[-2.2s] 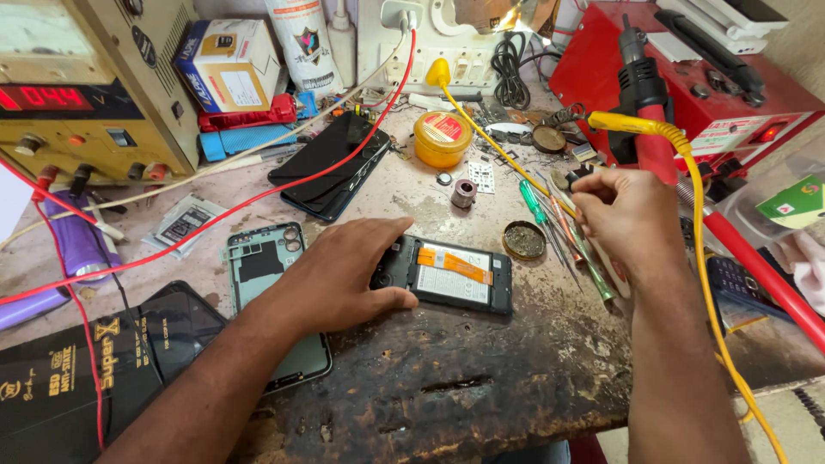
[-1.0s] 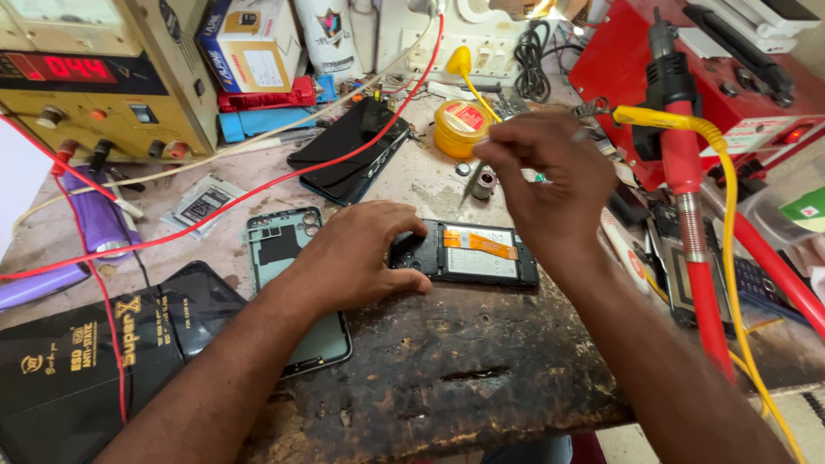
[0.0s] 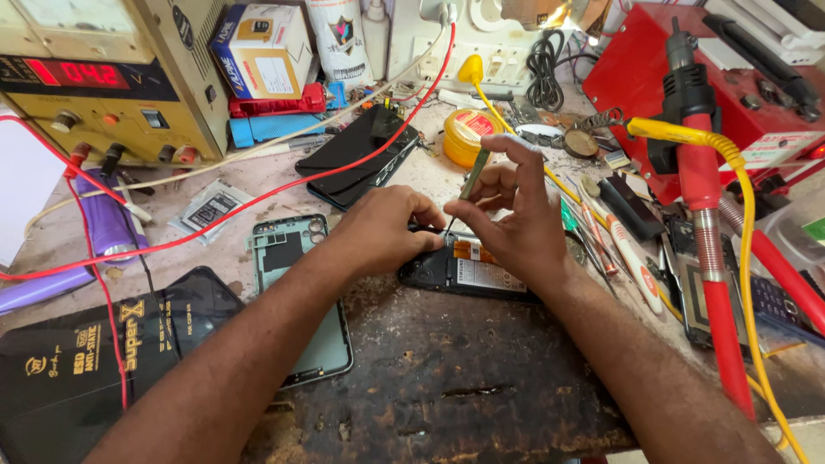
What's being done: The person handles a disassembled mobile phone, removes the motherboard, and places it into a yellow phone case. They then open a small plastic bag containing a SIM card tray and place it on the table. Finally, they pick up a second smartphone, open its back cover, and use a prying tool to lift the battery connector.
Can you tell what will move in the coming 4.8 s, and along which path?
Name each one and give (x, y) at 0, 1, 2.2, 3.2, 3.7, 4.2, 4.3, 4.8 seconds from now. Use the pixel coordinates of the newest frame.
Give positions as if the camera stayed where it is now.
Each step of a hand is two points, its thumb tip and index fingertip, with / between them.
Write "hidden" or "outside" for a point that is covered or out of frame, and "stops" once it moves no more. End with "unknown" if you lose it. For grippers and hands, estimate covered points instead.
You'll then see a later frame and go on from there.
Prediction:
green precision screwdriver: (469, 184) (462, 182) (468, 175) (475, 179) (469, 176) (473, 173) (473, 173) (486, 161)
left hand: (437, 246)/(436, 228) (446, 233)/(441, 222) (451, 233)/(441, 224) (446, 234)/(444, 223) (435, 231)/(443, 223) (430, 231)/(442, 222) (437, 234)/(443, 221) (445, 218)/(442, 212)
right hand: (449, 211)/(488, 143) (453, 204)/(481, 147) (454, 199)/(483, 136) (458, 201)/(492, 136) (452, 208)/(489, 129) (461, 201)/(492, 132) (461, 200)/(493, 132) (471, 188)/(515, 116)

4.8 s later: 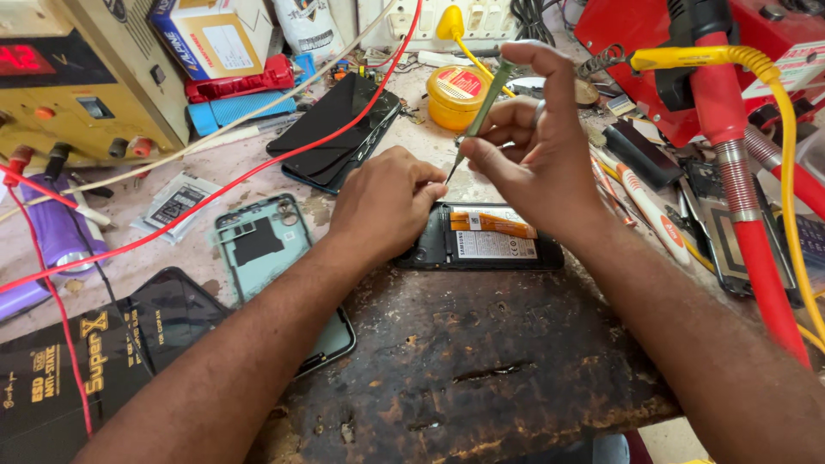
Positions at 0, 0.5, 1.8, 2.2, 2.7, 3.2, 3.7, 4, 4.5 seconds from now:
green precision screwdriver: (481, 116) (462, 157) (455, 188) (445, 194) (452, 202) (452, 196) (477, 164) (538, 119) (524, 128)
left hand: (440, 187)/(437, 182) (423, 276)/(416, 218) (424, 258)/(430, 234) (419, 256)/(430, 249) (420, 257)/(432, 249) (418, 259)/(432, 249) (431, 257)/(429, 235) (430, 183)/(430, 178) (348, 260)/(352, 243)
right hand: (466, 148)/(510, 55) (449, 204)/(466, 105) (436, 224)/(463, 140) (446, 221)/(462, 145) (442, 231)/(467, 146) (442, 231)/(469, 144) (459, 196)/(515, 109) (503, 144)/(593, 71) (494, 155)/(574, 81)

